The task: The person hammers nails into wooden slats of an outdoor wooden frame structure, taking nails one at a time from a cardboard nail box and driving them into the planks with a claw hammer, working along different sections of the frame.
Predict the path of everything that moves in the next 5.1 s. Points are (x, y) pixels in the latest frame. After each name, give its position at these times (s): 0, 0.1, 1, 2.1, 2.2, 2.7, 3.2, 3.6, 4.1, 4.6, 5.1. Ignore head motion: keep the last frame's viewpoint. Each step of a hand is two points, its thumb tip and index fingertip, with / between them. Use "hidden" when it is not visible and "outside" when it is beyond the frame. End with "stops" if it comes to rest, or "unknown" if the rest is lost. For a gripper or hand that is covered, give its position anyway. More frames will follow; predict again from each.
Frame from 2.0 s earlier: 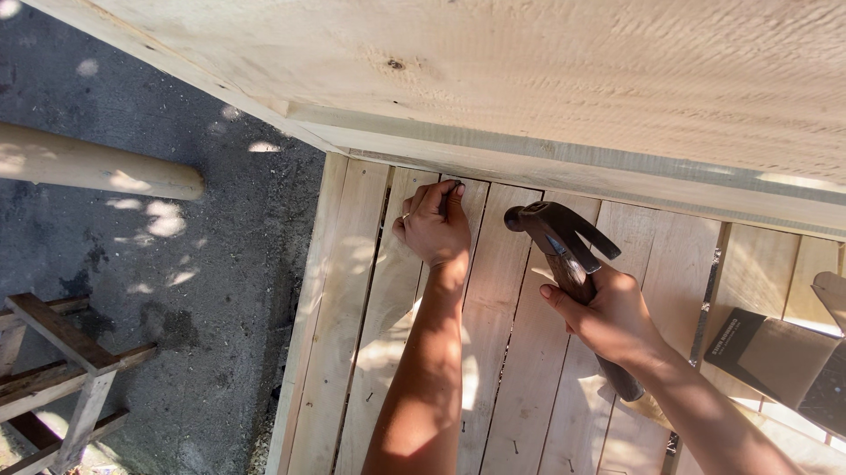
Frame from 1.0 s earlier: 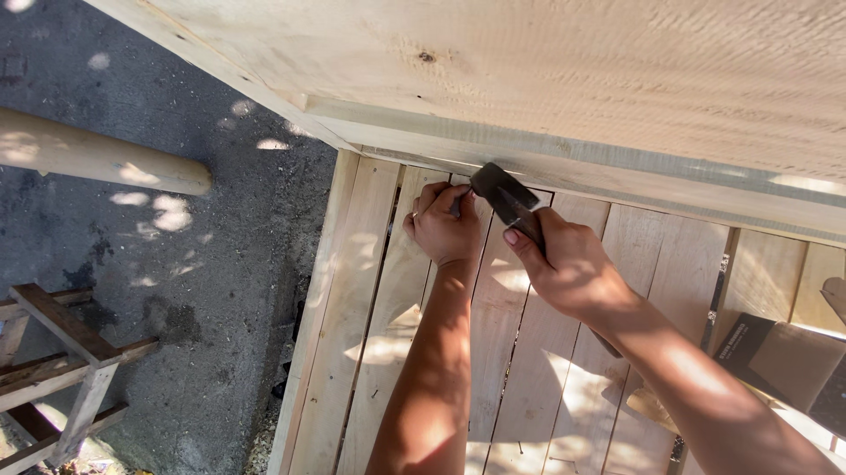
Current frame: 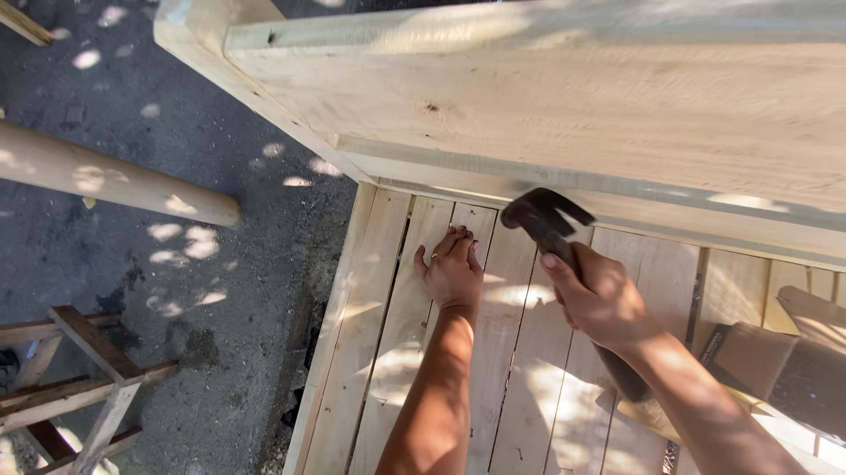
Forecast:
claw hammer: (568, 264) (612, 282) outside outside outside (680, 312) (651, 315) (623, 312) (577, 283) (595, 277) (579, 271)
small steel nail: hidden hidden hidden hidden hidden (491, 243) (505, 228) (512, 232) (506, 234) hidden hidden
left hand: (469, 243)/(471, 235) (484, 241)/(484, 238) (795, 386)/(783, 383) (811, 397)/(793, 394) (807, 396)/(787, 395) (500, 243)/(496, 245) (505, 228)/(502, 230) (511, 233)/(509, 230) (510, 239)/(495, 226) (515, 255)/(511, 248) (516, 275)/(519, 259)
right hand: (547, 254)/(556, 277) (597, 269)/(599, 299) outside outside outside (650, 330)/(647, 328) (623, 329)/(624, 329) (594, 327)/(603, 331) (564, 290)/(567, 291) (577, 281)/(581, 297) (549, 267)/(558, 275)

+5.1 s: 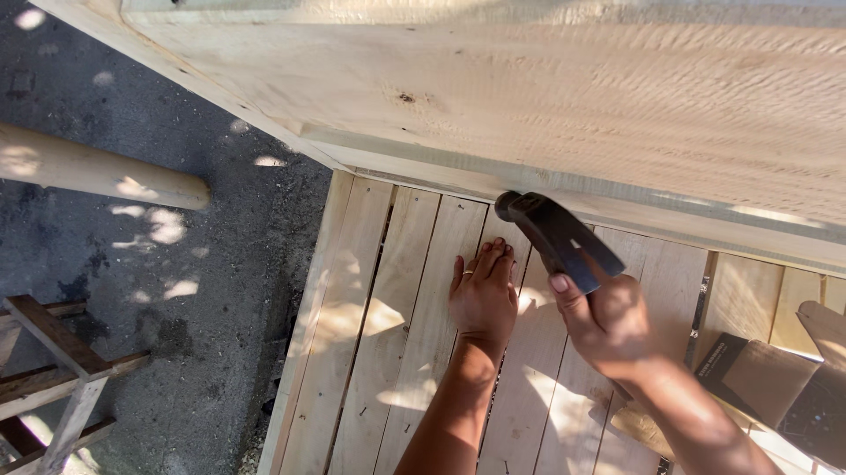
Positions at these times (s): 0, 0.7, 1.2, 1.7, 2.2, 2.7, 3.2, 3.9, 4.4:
claw hammer: (575, 270) (791, 352) outside (560, 310) (647, 338) (581, 330) (603, 330) (605, 342) (605, 345)
cardboard nail box: (791, 389) (791, 389) (677, 352) (397, 311) (388, 334) stops
small steel nail: hidden hidden hidden hidden hidden (364, 273) (502, 286) (528, 248) (524, 238)
left hand: (506, 268)/(509, 250) (686, 330)/(653, 304) (566, 298)/(552, 308) (376, 279)/(368, 267) (356, 262)/(359, 262) (359, 275)/(354, 270) (513, 288)/(498, 290) (530, 251)/(532, 244) (531, 240)/(527, 233)
right hand: (543, 267)/(551, 272) (797, 354)/(742, 365) outside/(837, 375) (532, 334)/(541, 326) (621, 350)/(624, 342) (564, 348)/(564, 340) (580, 343)/(584, 336) (579, 358)/(583, 349) (581, 361)/(585, 352)

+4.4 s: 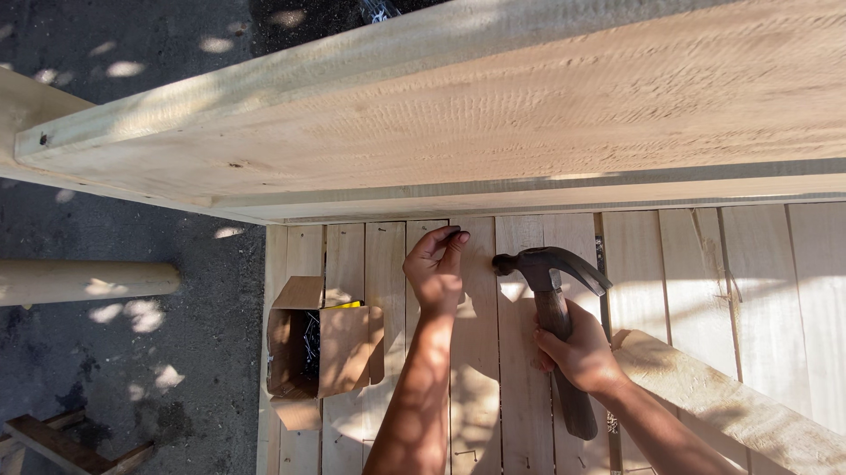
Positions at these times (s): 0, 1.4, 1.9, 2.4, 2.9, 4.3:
claw hammer: (554, 314) (553, 307) (527, 271) (553, 270) (530, 254) (589, 287)
small steel nail: (456, 235) (476, 228) (472, 223) (484, 222) hidden hidden
left hand: (461, 235)/(457, 230) (483, 225)/(463, 224) (475, 229)/(465, 216) (488, 273)/(483, 249) (494, 259)/(486, 238) (462, 260)/(458, 257)
right hand: (536, 334)/(539, 325) (534, 318)/(545, 319) (507, 277)/(521, 273) (528, 276)/(535, 260) (511, 263)/(536, 266) (570, 278)/(574, 298)

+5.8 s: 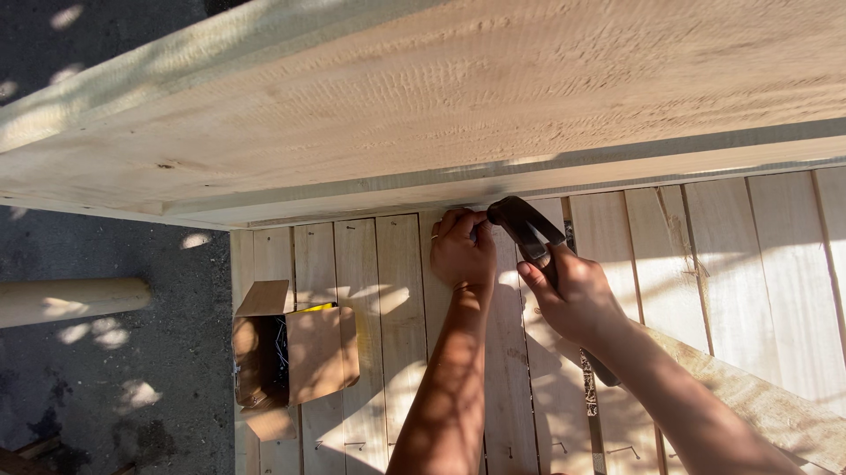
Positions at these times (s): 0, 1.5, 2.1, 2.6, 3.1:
claw hammer: (542, 264) (464, 266) (469, 292) (598, 289) (598, 297)
small steel nail: hidden hidden hidden (487, 262) (509, 222)
left hand: (487, 218)/(485, 219) (274, 311)/(272, 301) (279, 307)/(276, 307) (493, 259)/(499, 243) (519, 222)/(514, 218)
right hand: (524, 271)/(540, 260) (446, 266)/(461, 285) (455, 296)/(472, 316) (580, 282)/(583, 304) (585, 294)/(585, 310)

